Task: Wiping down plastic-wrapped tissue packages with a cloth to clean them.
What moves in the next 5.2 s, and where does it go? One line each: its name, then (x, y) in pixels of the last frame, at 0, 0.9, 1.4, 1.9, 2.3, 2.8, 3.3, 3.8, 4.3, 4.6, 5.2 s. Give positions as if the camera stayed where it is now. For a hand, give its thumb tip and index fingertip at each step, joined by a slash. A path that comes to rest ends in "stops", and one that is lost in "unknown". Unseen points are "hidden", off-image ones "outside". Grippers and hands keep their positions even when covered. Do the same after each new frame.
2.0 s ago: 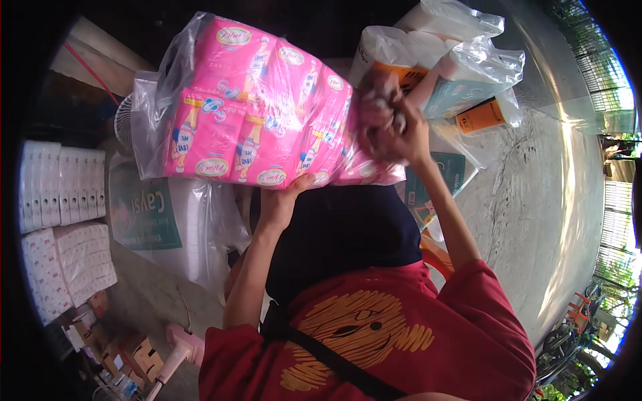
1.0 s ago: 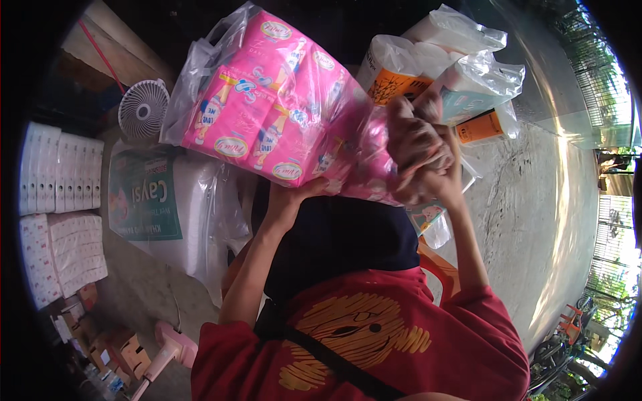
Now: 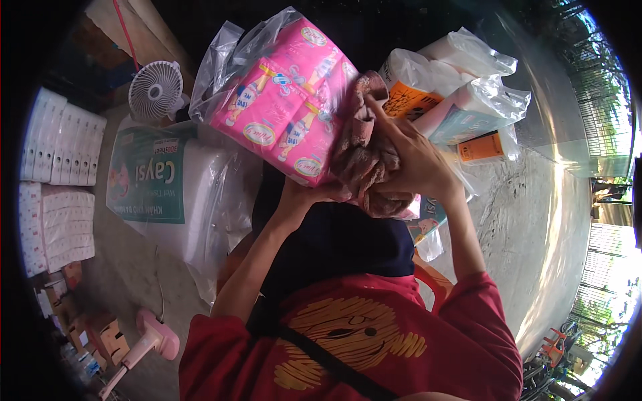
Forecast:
pink plastic-wrapped tissue package: (291, 115) (298, 120) (299, 133) (310, 137) (325, 83) (357, 50) (344, 147) (321, 90) (329, 54) (309, 60) (298, 66)
brown patterned cloth: (365, 150) (376, 112) (346, 82) (345, 63) (271, 158) (243, 153) (413, 46) (452, 68) (444, 111) (455, 75) (449, 9)
left hand: (340, 188)/(333, 158) (331, 182)/(322, 159) (341, 188)/(336, 165) (343, 193)/(338, 166) (342, 199)/(341, 174) (343, 200)/(349, 186) (336, 193)/(340, 171) (330, 186)/(316, 135) (288, 153)/(238, 53) (285, 138)/(227, 48) (261, 96)/(218, 44)
right hand: (378, 185)/(380, 102) (367, 120)/(387, 86) (336, 84)/(358, 54) (328, 60)/(361, 29) (278, 181)/(292, 109) (268, 152)/(243, 93) (413, 17)/outside (471, 28)/(450, 15) (489, 61)/(473, 32) (496, 58)/(487, 32) (416, 20)/(474, 4)

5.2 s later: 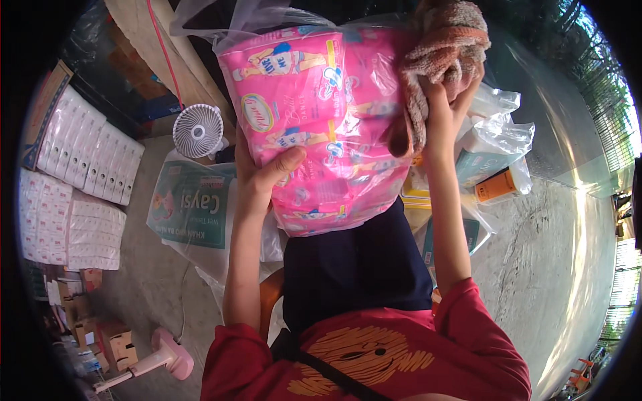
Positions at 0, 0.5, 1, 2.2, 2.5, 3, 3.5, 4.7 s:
pink plastic-wrapped tissue package: (326, 125) (312, 121) (299, 122) (282, 135) (281, 127) (292, 136) (318, 149) (332, 92)
brown patterned cloth: (441, 65) (407, 134) (388, 167) (365, 159) (374, 138) (333, 121) (376, 80) (330, 159)
left hand: (299, 149)/(262, 102) (282, 140)/(244, 101) (269, 134)/(233, 100) (233, 121)/(208, 109) (239, 118)/(212, 104) (286, 123)/(255, 100) (314, 139)/(275, 100) (345, 210)/(286, 82)
right hand: (415, 81)/(464, 54) (408, 139)/(428, 117) (379, 164)/(398, 133) (362, 167)/(383, 143) (380, 146)/(389, 115) (345, 151)/(349, 112) (381, 87)/(404, 43) (337, 215)/(350, 141)

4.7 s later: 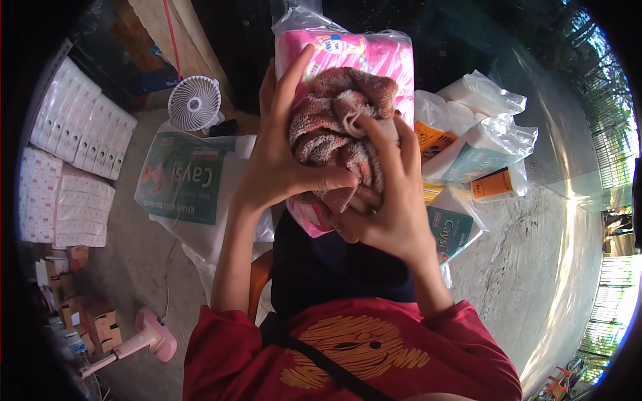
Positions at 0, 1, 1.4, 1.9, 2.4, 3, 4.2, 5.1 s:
pink plastic-wrapped tissue package: (351, 65) (366, 84) (369, 93) (380, 111) (384, 115) (404, 141) (376, 168) (330, 233)
brown patterned cloth: (341, 135) (385, 151) (396, 153) (399, 180) (355, 194) (357, 135) (313, 95) (447, 158)
left hand: (353, 191)/(301, 51) (380, 189)/(375, 121) (385, 190)/(384, 132) (379, 206)/(394, 162) (320, 201)/(346, 160) (374, 200)/(367, 97) (334, 120)/(324, 86) (411, 178)/(452, 136)
right hand: (341, 196)/(364, 119) (400, 143)/(399, 112) (418, 145)/(420, 117) (422, 135)/(415, 129) (418, 117)/(405, 117) (423, 141)/(424, 130) (421, 171)/(435, 151) (351, 213)/(380, 170)

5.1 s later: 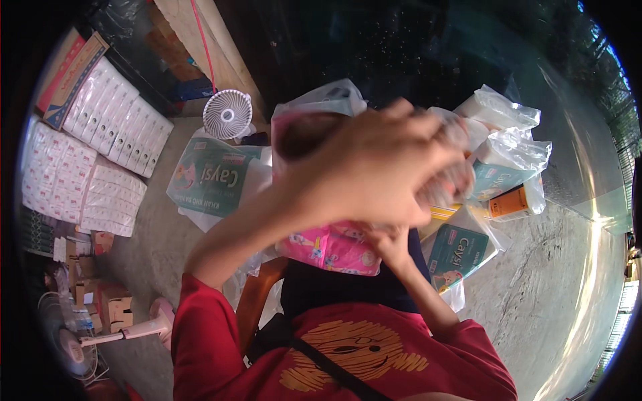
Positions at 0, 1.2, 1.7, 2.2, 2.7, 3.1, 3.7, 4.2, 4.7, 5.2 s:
pink plastic-wrapped tissue package: (336, 236) (384, 178) (354, 180) (361, 167) (362, 170) (365, 169) (356, 183) (351, 153) (351, 152) (341, 181)
brown patterned cloth: (436, 165) (348, 171) (340, 127) (228, 227) (210, 181) (215, 173) (330, 120) (359, 197) (386, 185) (342, 105)
left hand: (402, 185)/(441, 145) (359, 207)/(376, 179) (351, 135)/(360, 100) (248, 219)/(273, 191) (214, 156)/(200, 141) (224, 183)/(202, 149) (303, 135)/(302, 96) (353, 217)/(370, 195) (378, 204)/(394, 177) (338, 113)/(329, 89)
right hand: (356, 219)/(387, 181) (410, 166)/(400, 158) (398, 152)/(387, 148) (410, 145)/(397, 144) (415, 151)/(403, 149) (418, 154)/(406, 152) (397, 144)/(388, 142) (394, 150)/(383, 148) (401, 145)/(389, 141) (386, 146)/(369, 145)

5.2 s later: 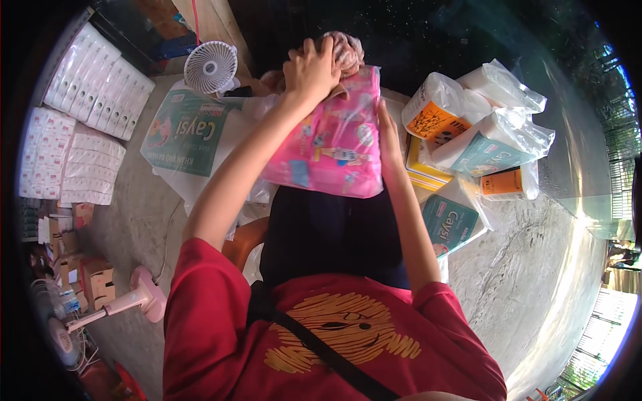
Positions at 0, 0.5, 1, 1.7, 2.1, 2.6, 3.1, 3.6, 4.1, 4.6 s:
pink plastic-wrapped tissue package: (331, 138) (329, 143) (329, 144) hidden hidden hidden (330, 148) (317, 102) (372, 135) (382, 133)
brown patterned cloth: (339, 58) (341, 69) (339, 71) (339, 73) (339, 73) (339, 74) (346, 85) (366, 119) (334, 66) (309, 59)
left hand: (333, 65)/(326, 39) (338, 78)/(331, 47) (335, 81)/(327, 50) (334, 83)/(326, 52) (334, 84)/(326, 54) (334, 85)/(325, 56) (345, 96)/(340, 69) (360, 166)/(381, 129) (342, 102)/(338, 67) (319, 69)/(300, 33)
right hand: (383, 105)/(364, 103) (366, 207)/(362, 152) (355, 192)/(357, 156) unknown

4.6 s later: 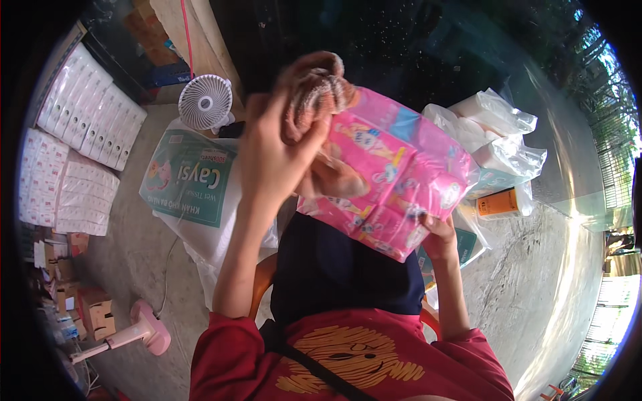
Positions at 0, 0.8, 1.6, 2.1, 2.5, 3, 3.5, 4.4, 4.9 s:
pink plastic-wrapped tissue package: (386, 175) (376, 203) (368, 218) (329, 216) (358, 211) (374, 221) (344, 244) (361, 223) (337, 180)
brown patterned cloth: (319, 110) (339, 133) (357, 171) (399, 180) (341, 159) (377, 170) (398, 185) (368, 164) (412, 179)
left hand: (329, 121)/(308, 82) (331, 140)/(324, 83) (366, 177)/(358, 138) (408, 240)/(429, 205) (345, 168)/(344, 131) (369, 184)/(380, 151) (388, 198)/(410, 153) (363, 173)/(369, 138) (405, 220)/(427, 196)
right hand: (424, 219)/(421, 184) (425, 216)/(408, 194) (401, 214)/(384, 205) (431, 193)/(406, 178) (424, 192)/(383, 189) (441, 191)/(400, 179) (416, 207)/(391, 193) (408, 217)/(386, 199) (421, 196)/(403, 182)

